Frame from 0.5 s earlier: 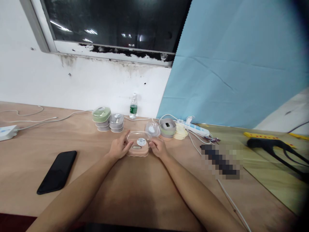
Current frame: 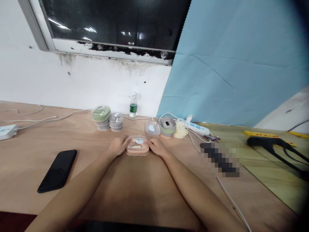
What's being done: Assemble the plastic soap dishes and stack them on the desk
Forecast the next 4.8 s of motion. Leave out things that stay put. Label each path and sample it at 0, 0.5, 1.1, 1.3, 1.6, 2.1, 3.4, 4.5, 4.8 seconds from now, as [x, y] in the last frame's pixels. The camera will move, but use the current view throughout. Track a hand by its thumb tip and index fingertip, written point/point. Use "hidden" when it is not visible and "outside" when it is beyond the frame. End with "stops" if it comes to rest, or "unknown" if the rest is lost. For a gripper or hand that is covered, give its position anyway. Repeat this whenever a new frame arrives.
pink soap dish: [138, 147] [139, 147] [136, 143] [135, 139] [133, 132] [114, 115] stops
clear plastic lid: [138, 143] [139, 144] [136, 141] [136, 137] [134, 130] [114, 112] stops
cream soap dish tray: [181, 128] [181, 128] [181, 128] [181, 128] [181, 128] [181, 128] [180, 126] [154, 126] [145, 139]
left hand: [130, 138]/[131, 137] [132, 140]/[131, 139] [132, 153]/[132, 134] [131, 149]/[132, 132] [130, 143]/[127, 127] [119, 123]/[106, 113] [137, 136]/[137, 135] [138, 138]/[133, 122] [136, 140]/[137, 131]
right hand: [146, 141]/[152, 148] [146, 142]/[153, 147] [147, 137]/[149, 145] [151, 135]/[151, 142] [153, 134]/[152, 140] [152, 134]/[152, 141] [183, 130]/[183, 129] [161, 139]/[162, 137] [156, 137]/[154, 139]

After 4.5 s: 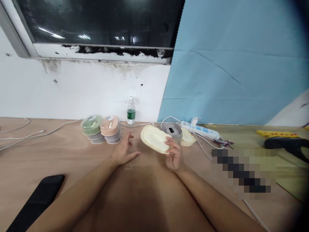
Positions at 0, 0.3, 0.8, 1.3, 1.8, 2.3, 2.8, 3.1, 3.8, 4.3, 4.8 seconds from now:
cream soap dish tray: [156, 139] [147, 157] [145, 157] [146, 168] stops
grey soap dish: [172, 130] [172, 130] [172, 130] [172, 130] [170, 131] [167, 129] [146, 154] [144, 153] [145, 165] [147, 165] [149, 166]
left hand: [138, 152]/[131, 132] [136, 156]/[137, 143] [135, 153]/[137, 149] [138, 157]/[139, 154] [138, 157]/[138, 154] [138, 155]/[137, 140] [134, 153]/[136, 143] [133, 152]/[133, 139] [139, 161]/[138, 160] [141, 171]/[144, 149] [144, 179]/[151, 160]
right hand: [167, 153]/[167, 150] [160, 151]/[157, 152] [159, 146]/[158, 141] [163, 144]/[163, 139] [174, 137]/[177, 132] [173, 144]/[175, 142] [165, 160]/[158, 155] [161, 158]/[158, 147] [153, 156]/[154, 161] [154, 154]/[152, 158] [155, 156]/[153, 158]

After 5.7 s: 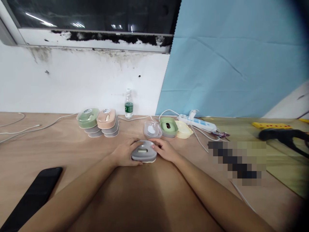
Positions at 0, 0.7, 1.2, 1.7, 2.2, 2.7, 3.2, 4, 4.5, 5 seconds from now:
grey soap dish: [144, 151] [143, 153] [142, 153] [142, 153] [143, 154] stops
clear plastic lid: [153, 130] [153, 130] [152, 129] [149, 129] [145, 147] [143, 152] stops
left hand: [141, 165]/[144, 142] [140, 155]/[142, 143] [138, 150]/[140, 141] [138, 149]/[136, 132] [134, 148]/[136, 141] [136, 142]/[131, 149] [136, 144]/[137, 147] [135, 146]/[138, 141] [137, 154]/[140, 145] [136, 153]/[139, 143]
right hand: [152, 145]/[148, 141] [156, 139]/[154, 136] [155, 139]/[155, 137] [158, 140]/[158, 136] [157, 146]/[154, 141] [155, 141]/[158, 150] [153, 143]/[157, 151] [154, 144]/[157, 151] [152, 148]/[151, 148] [152, 148]/[146, 143]

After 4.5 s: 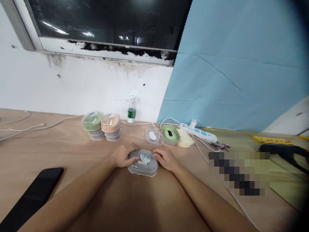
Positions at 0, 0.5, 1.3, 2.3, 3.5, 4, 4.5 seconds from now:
grey soap dish: [143, 164] [144, 162] [146, 161] [143, 151] [128, 136] stops
clear plastic lid: [143, 161] [144, 159] [146, 157] [143, 148] [128, 132] stops
cream soap dish tray: [185, 137] [185, 137] [185, 137] [185, 137] [184, 136] [184, 135] [151, 149]
left hand: [138, 160]/[141, 150] [138, 159]/[140, 149] [142, 173]/[145, 147] [136, 155]/[143, 144] [132, 147]/[132, 136] [133, 148]/[132, 136] [138, 152]/[133, 132]
right hand: [153, 155]/[152, 155] [153, 155]/[147, 149] [153, 154]/[149, 147] [152, 157]/[150, 145] [184, 138]/[185, 138] [181, 139]/[186, 137] [161, 163]/[159, 147]

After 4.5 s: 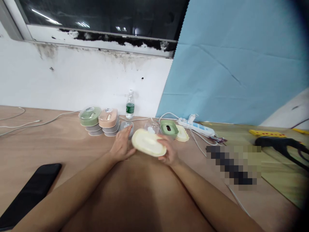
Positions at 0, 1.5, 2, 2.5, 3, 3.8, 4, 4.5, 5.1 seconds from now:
cream soap dish tray: [149, 143] [144, 165] [144, 165] [144, 165] [144, 165] [149, 175] [149, 173] [148, 173] hidden
green soap dish: [168, 128] [147, 146] [143, 147] [145, 151] [144, 160] [144, 162] [143, 161] [143, 161] [139, 152]
left hand: [136, 147]/[131, 127] [135, 148]/[134, 130] [135, 147]/[134, 135] [134, 149]/[137, 136] [137, 150]/[140, 151] [137, 178]/[142, 154] [137, 173]/[143, 153] [137, 174]/[144, 151] [138, 161]/[137, 141]
right hand: [159, 157]/[157, 142] [159, 157]/[160, 153] [156, 156]/[161, 156] [159, 140]/[159, 151] [153, 151]/[162, 157] [153, 152]/[160, 157] [152, 155]/[160, 158] [152, 158]/[157, 160] [157, 140]/[158, 138]

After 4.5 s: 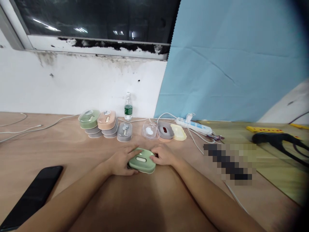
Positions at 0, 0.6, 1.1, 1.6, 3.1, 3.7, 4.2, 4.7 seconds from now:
green soap dish: [141, 160] [137, 152] [137, 152] [137, 157] [131, 136] [127, 132] [124, 127] [123, 127]
clear plastic lid: [150, 130] [150, 130] [138, 147] [137, 153] [130, 134] [127, 129] [124, 124] [124, 125]
left hand: [136, 173]/[142, 151] [136, 161]/[135, 141] [131, 151]/[130, 136] [130, 147]/[128, 146] [130, 149]/[123, 131] [131, 142]/[121, 129] [131, 135]/[122, 126] [138, 148]/[138, 142]
right hand: [151, 157]/[155, 159] [155, 140]/[156, 138] [151, 147]/[153, 149] [145, 146]/[154, 155] [152, 142]/[150, 138] [150, 144]/[148, 143] [151, 143]/[148, 144] [168, 135]/[167, 131]

